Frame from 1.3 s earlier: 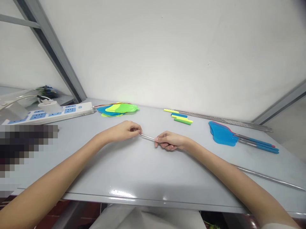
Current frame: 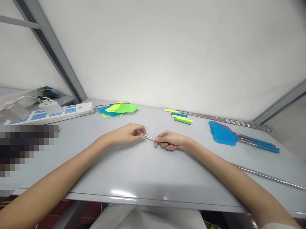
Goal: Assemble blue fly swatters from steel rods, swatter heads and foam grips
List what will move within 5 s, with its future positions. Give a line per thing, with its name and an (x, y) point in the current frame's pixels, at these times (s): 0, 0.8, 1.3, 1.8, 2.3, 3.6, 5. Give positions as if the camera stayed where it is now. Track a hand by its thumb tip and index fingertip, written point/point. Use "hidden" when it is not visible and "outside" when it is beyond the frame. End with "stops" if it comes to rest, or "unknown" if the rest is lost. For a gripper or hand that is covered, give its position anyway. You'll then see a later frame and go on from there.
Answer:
left hand: (145, 137)/(144, 137) (148, 135)/(143, 140) (148, 135)/(143, 140) (147, 137)/(143, 143) (148, 136)/(142, 141) (146, 137)/(144, 138) (147, 136)/(144, 139)

